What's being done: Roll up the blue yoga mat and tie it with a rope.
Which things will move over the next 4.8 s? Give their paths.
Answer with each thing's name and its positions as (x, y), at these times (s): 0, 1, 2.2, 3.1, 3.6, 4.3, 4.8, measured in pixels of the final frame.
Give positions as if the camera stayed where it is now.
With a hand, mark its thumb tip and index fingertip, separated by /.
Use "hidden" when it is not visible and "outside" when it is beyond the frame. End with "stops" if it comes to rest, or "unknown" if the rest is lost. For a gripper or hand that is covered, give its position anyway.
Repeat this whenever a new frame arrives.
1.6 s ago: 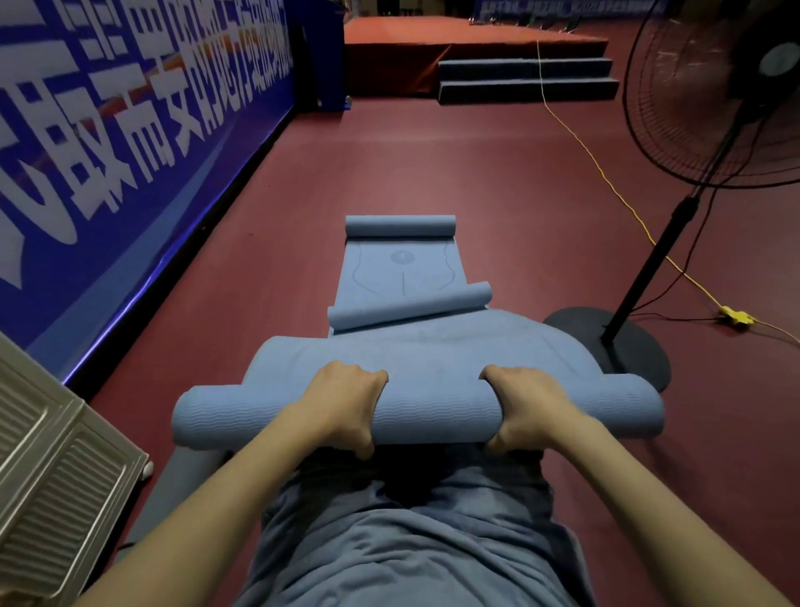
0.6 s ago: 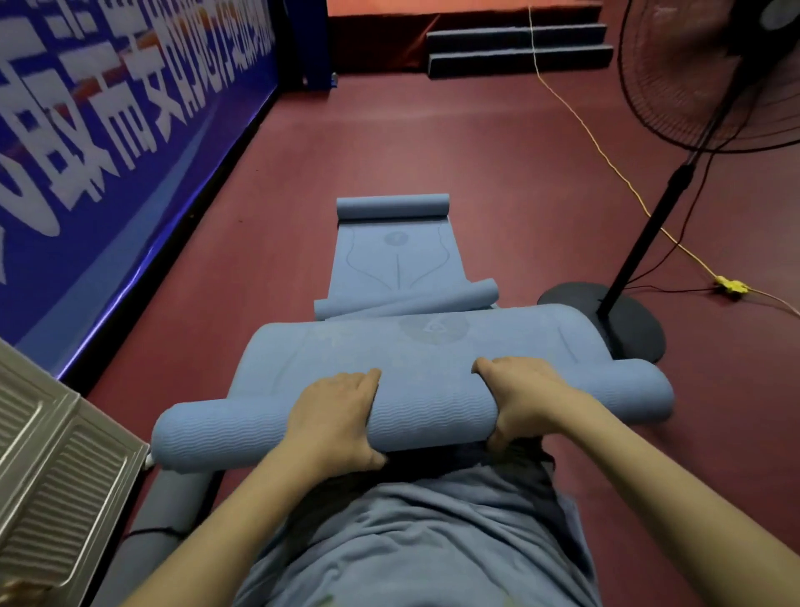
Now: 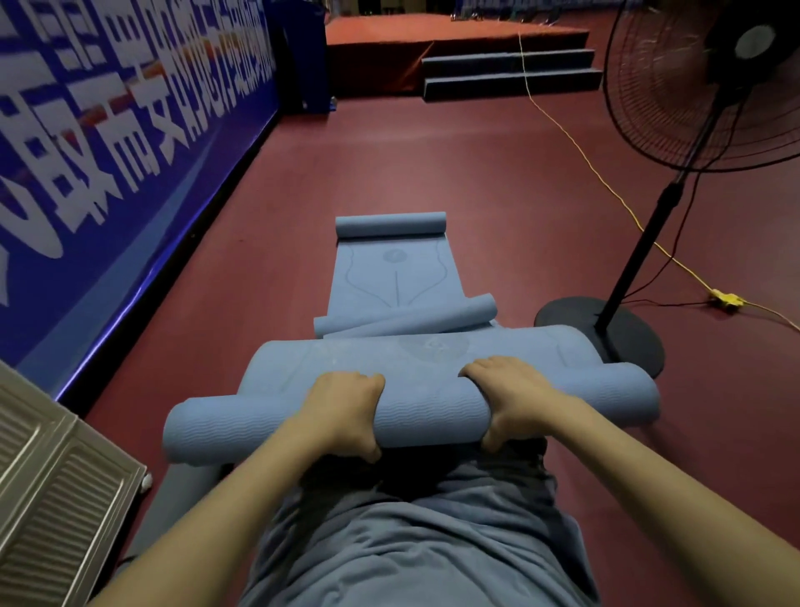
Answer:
blue yoga mat: (419, 403) (417, 376) (411, 370) (411, 396) (411, 385) (412, 366) (409, 369)
left hand: (374, 451)/(368, 402) (396, 445)/(373, 353) (362, 413)/(366, 363) (359, 446)/(369, 399) (390, 456)/(380, 344) (382, 413)/(378, 363) (390, 427)/(374, 340)
right hand: (484, 446)/(464, 386) (480, 409)/(457, 357) (450, 406)/(454, 350) (447, 440)/(453, 378) (446, 422)/(439, 368) (444, 412)/(427, 343) (446, 406)/(426, 340)

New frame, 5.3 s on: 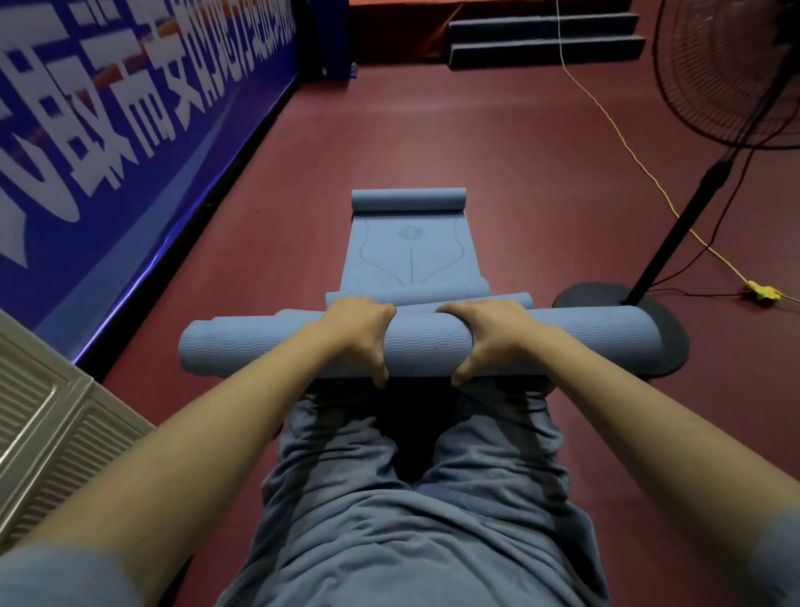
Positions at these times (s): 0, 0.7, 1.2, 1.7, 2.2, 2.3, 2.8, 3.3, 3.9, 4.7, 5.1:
blue yoga mat: (422, 343) (420, 340) (425, 336) (423, 331) (418, 334) (417, 330) (420, 308) (413, 309) (418, 311) (397, 391) (395, 446)
left hand: (385, 385)/(383, 328) (395, 387)/(380, 327) (391, 376)/(383, 321) (393, 371)/(386, 316) (396, 402)/(384, 301) (396, 386)/(393, 290) (386, 335)/(390, 300) (397, 370)/(378, 305) (386, 337)/(387, 298) (314, 450)/(321, 382) (297, 522)/(311, 440)
right hand: (448, 384)/(436, 313) (458, 381)/(441, 310) (452, 379)/(439, 308) (455, 370)/(445, 306) (458, 365)/(444, 305) (457, 361)/(442, 302) (445, 334)/(443, 292) (449, 329)/(440, 286) (447, 347)/(441, 290) (530, 446)/(516, 371) (507, 474)/(520, 423)

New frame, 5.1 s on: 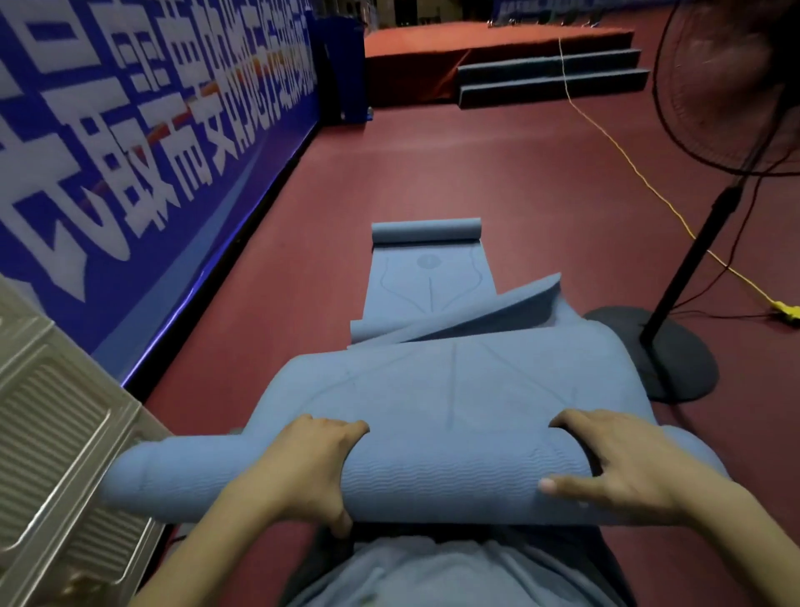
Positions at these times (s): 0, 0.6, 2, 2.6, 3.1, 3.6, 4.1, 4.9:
blue yoga mat: (431, 461) (425, 450) (427, 422) (419, 417) (423, 425) (421, 416) (423, 408) (441, 424)
left hand: (344, 533)/(352, 457) (350, 515)/(363, 436) (426, 480)/(408, 380) (405, 478)/(396, 403) (406, 481)/(395, 416) (422, 466)/(409, 389) (402, 467)/(395, 392) (398, 472)/(399, 419)
right hand: (538, 484)/(547, 439) (532, 453)/(533, 416) (505, 475)/(496, 387) (496, 469)/(486, 386) (497, 477)/(487, 387) (501, 466)/(496, 392) (483, 461)/(475, 368) (499, 473)/(485, 406)

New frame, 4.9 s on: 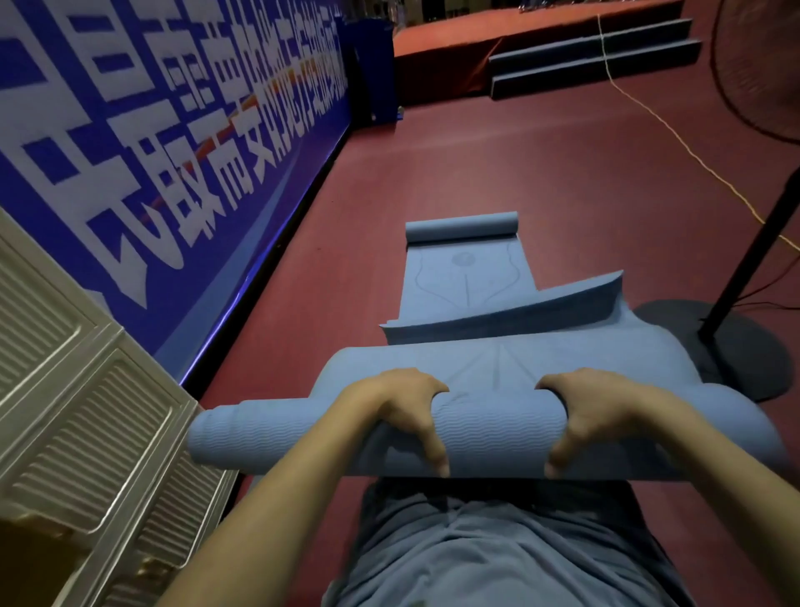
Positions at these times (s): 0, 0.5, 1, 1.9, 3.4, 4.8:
blue yoga mat: (488, 423) (484, 406) (481, 397) (490, 413) (489, 387) (486, 386)
left hand: (445, 470)/(444, 417) (451, 440)/(463, 358) (458, 467)/(446, 379) (452, 466)/(453, 401) (454, 438)/(444, 373) (463, 456)/(451, 366)
right hand: (551, 475)/(533, 405) (539, 437)/(542, 377) (532, 468)/(533, 366) (558, 474)/(551, 399) (540, 445)/(519, 357) (529, 419)/(532, 354)

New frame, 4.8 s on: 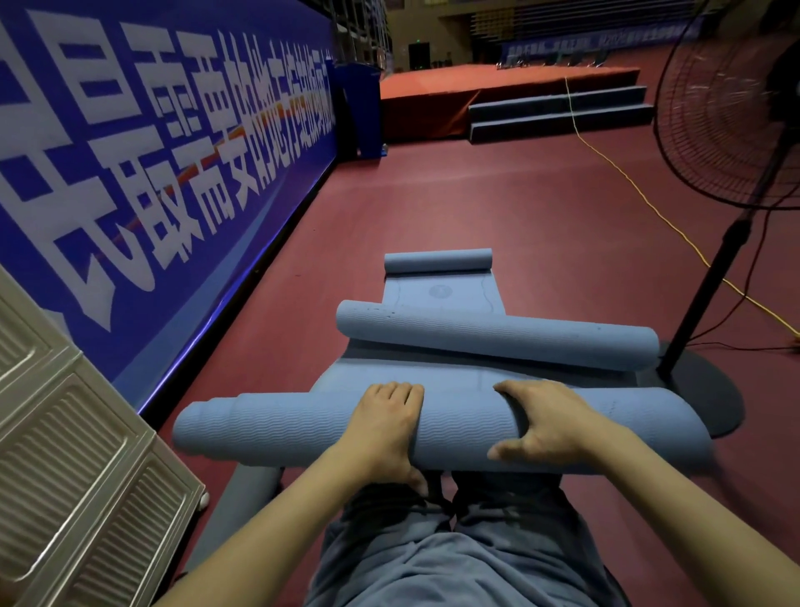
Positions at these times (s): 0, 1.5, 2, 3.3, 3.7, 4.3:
blue yoga mat: (450, 419) (453, 427) (456, 419) (457, 435) (461, 424) (465, 459)
left hand: (426, 491)/(417, 399) (439, 471)/(444, 380) (433, 483)/(429, 385) (450, 496)/(450, 394) (448, 479)/(436, 403) (447, 501)/(453, 451)
right hand: (489, 454)/(495, 388) (503, 454)/(493, 381) (493, 426)/(497, 372) (476, 395)/(508, 412) (499, 377)/(516, 395) (499, 401)/(530, 428)

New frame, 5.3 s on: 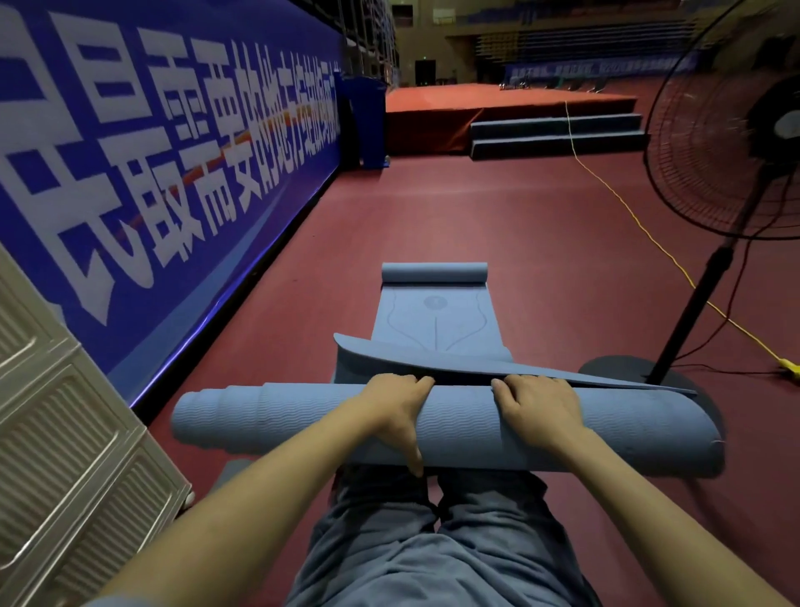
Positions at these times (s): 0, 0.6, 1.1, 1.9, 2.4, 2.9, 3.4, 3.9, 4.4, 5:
blue yoga mat: (452, 423) (452, 465) (447, 413) (407, 356) (429, 333) (442, 431) (453, 412) (422, 435) (426, 429) (412, 417)
left hand: (421, 473)/(429, 390) (416, 494)/(434, 457) (420, 372)/(407, 376) (408, 379)/(396, 367) (424, 405)/(413, 363) (441, 497)/(432, 433) (453, 475)/(434, 400) (444, 458)/(410, 398) (406, 381)/(411, 401) (386, 386)/(384, 400)
right hand: (497, 379)/(515, 405) (490, 402)/(507, 416) (461, 457)/(477, 371) (476, 419)/(491, 347) (449, 389)/(435, 349) (453, 486)/(453, 405) (454, 347)/(462, 246) (406, 379)/(409, 326) (419, 396)/(427, 342) (422, 387)/(422, 347)

